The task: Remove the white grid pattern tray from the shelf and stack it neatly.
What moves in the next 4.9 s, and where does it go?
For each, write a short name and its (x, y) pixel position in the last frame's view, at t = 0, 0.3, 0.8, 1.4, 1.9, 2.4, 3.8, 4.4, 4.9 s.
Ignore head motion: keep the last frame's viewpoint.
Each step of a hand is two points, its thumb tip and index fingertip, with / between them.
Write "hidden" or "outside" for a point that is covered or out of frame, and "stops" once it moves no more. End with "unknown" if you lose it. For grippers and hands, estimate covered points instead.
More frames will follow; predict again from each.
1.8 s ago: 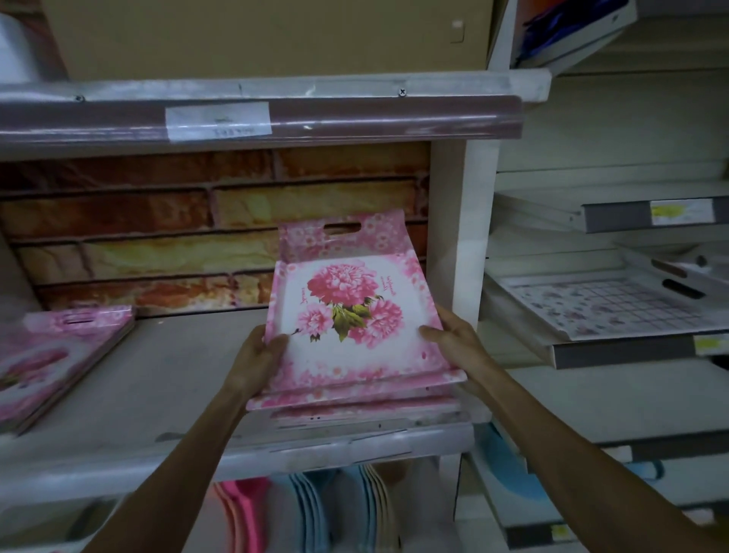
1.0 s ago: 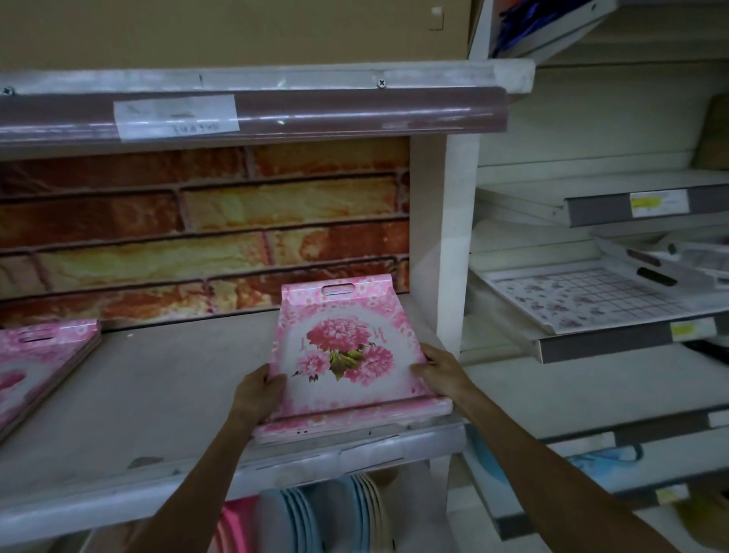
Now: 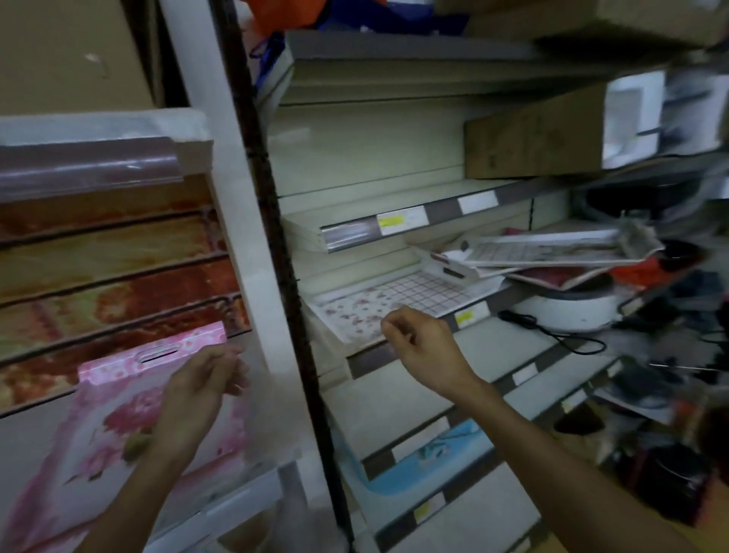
white grid tray with brown stain: (552, 250) (552, 250) (552, 250) (568, 238) (585, 232) (664, 237) (665, 331) (396, 381) (236, 410)
left hand: (230, 356)/(244, 353) (347, 310)/(363, 308) (472, 252)/(486, 250) (523, 244)/(527, 241) (526, 235)/(524, 237) (582, 218)/(578, 220) (598, 315)/(594, 322) (312, 423)/(337, 440) (81, 484)/(118, 472)
right hand: (387, 326)/(385, 329) (499, 305)/(496, 310) (593, 259)/(580, 257) (569, 244)/(555, 243) (609, 246)/(606, 237) outside outside (489, 292)/(470, 301) (313, 319)/(306, 325)

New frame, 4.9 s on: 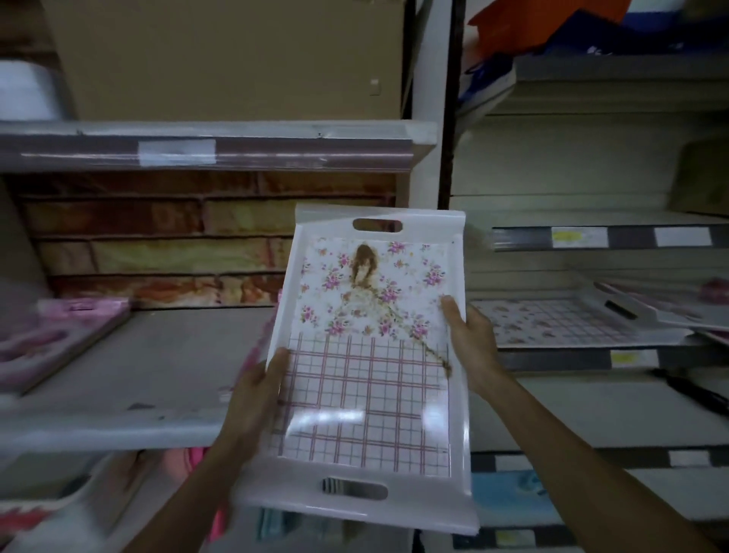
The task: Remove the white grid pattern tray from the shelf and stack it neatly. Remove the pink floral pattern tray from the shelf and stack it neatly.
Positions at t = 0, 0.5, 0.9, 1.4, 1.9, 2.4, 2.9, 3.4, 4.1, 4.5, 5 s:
white grid tray with brown stain: (364, 351) (319, 300) (319, 322) (318, 347) (317, 354) (310, 347) stops
pink orchid pattern tray: (678, 303) (678, 303) (678, 303) (678, 303) (678, 303) (678, 303) (678, 303) (678, 303) (657, 310) (663, 309) (689, 313)
left hand: (285, 348)/(300, 352) (253, 304)/(255, 304) (252, 319)/(254, 312) (251, 341)/(255, 339) (250, 346)/(251, 341) (268, 314)/(276, 310) (386, 321)/(396, 321) (557, 332)/(563, 332) (643, 287)/(638, 302) (641, 292)/(646, 291) (661, 301)/(668, 300)
right hand: (446, 297)/(436, 302) (370, 317)/(372, 308) (363, 331)/(362, 324) (361, 348)/(359, 340) (359, 353)/(358, 348) (391, 331)/(385, 333) (546, 308)/(536, 315) outside outside outside outside

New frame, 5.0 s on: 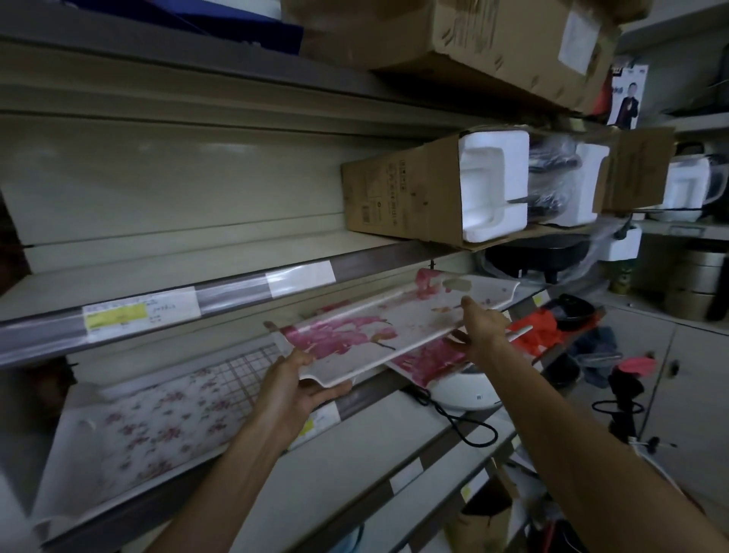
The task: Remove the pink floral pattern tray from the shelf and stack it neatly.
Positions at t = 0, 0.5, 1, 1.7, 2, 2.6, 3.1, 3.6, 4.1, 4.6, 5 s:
pink orchid pattern tray: (393, 325) (422, 351) (410, 442) outside outside hidden hidden outside outside outside outside
left hand: (321, 359)/(327, 355) (335, 413)/(334, 386) (208, 488)/(187, 452) outside unknown
right hand: (463, 293)/(474, 311) (535, 346)/(535, 348) (583, 429)/(574, 417) (450, 461)/(428, 438) (207, 518)/(191, 511) unknown

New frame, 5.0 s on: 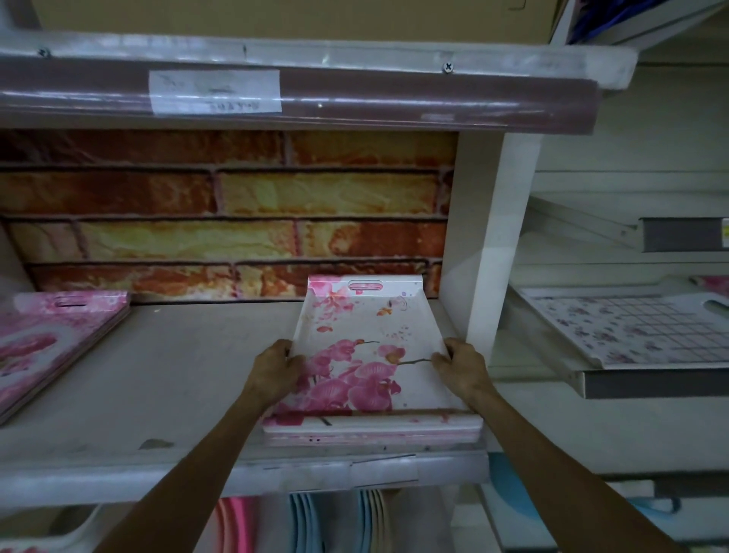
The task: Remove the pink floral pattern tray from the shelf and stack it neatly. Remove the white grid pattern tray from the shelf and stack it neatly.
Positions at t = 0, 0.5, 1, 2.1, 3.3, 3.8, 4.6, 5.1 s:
pink orchid pattern tray: (367, 356) (357, 344) stops
white grid tray with small roses: (632, 328) (632, 328) (632, 328) (691, 316) (652, 399) (537, 453) (387, 385) (346, 315)
left hand: (299, 357)/(296, 349) (312, 346)/(320, 342) (457, 347)/(470, 348) (617, 318)/(622, 309) (524, 298)/(505, 283) (477, 349)/(459, 357) (282, 354)/(295, 375) (268, 316)/(276, 326)
right hand: (438, 354)/(439, 355) (462, 316)/(461, 312) (638, 336)/(630, 337) outside outside outside/(722, 439) (498, 315)/(484, 319) (437, 337)/(437, 317)

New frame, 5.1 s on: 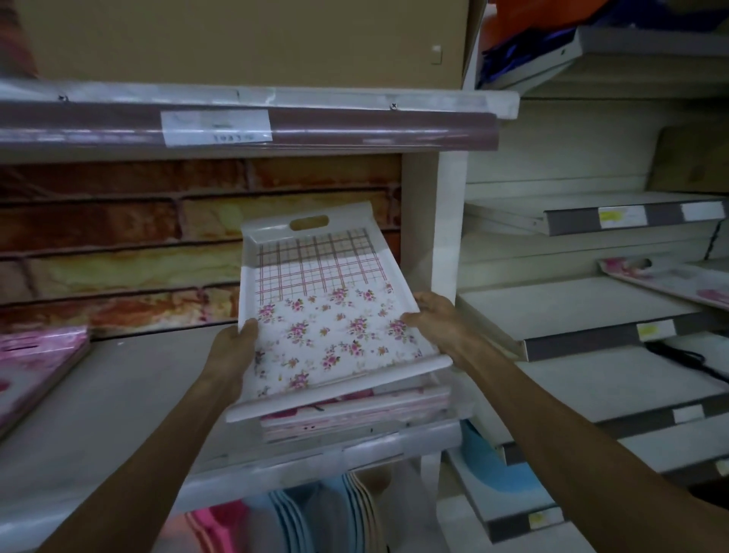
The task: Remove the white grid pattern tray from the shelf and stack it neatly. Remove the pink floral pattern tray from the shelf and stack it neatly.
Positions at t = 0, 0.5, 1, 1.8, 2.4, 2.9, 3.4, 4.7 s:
white grid tray with small roses: (325, 310) (338, 330) (342, 342) (437, 325) stops
pink orchid pattern tray: (678, 280) (678, 280) (678, 280) (678, 280) (678, 280) (678, 280) (678, 280) (687, 303)
left hand: (253, 320)/(259, 331) (276, 347)/(270, 338) (280, 357)/(280, 353) (272, 353)/(261, 343) (432, 292)/(440, 292) (594, 282)/(597, 281) (661, 277)/(651, 282) (646, 258)/(637, 264)
right hand: (403, 319)/(401, 304) (409, 346)/(406, 334) (410, 353)/(405, 343) (410, 343)/(412, 338) (577, 284)/(570, 286) outside outside outside

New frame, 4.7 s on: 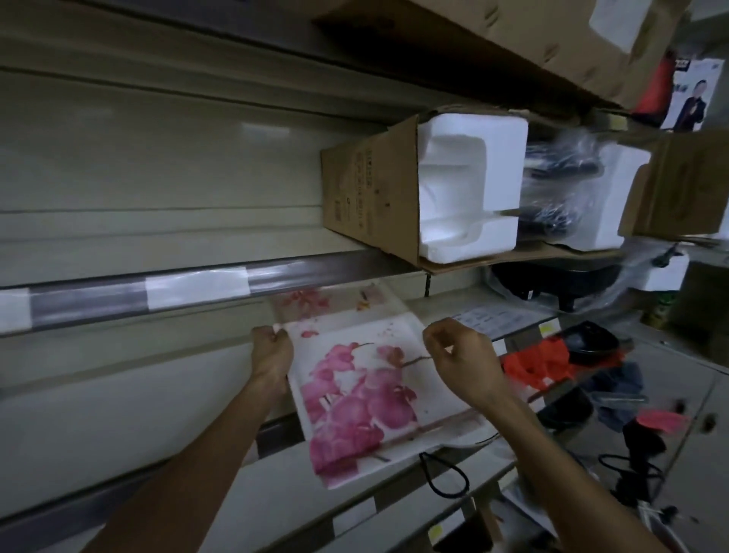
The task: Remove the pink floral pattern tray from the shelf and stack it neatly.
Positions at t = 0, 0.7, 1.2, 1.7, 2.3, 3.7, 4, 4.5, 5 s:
pink orchid pattern tray: (359, 376) (265, 472) outside hidden hidden outside outside outside outside
left hand: (282, 331)/(285, 336) (117, 469)/(117, 471) outside unknown
right hand: (429, 337)/(425, 338) (381, 404)/(373, 425) (179, 512)/(172, 546) outside unknown

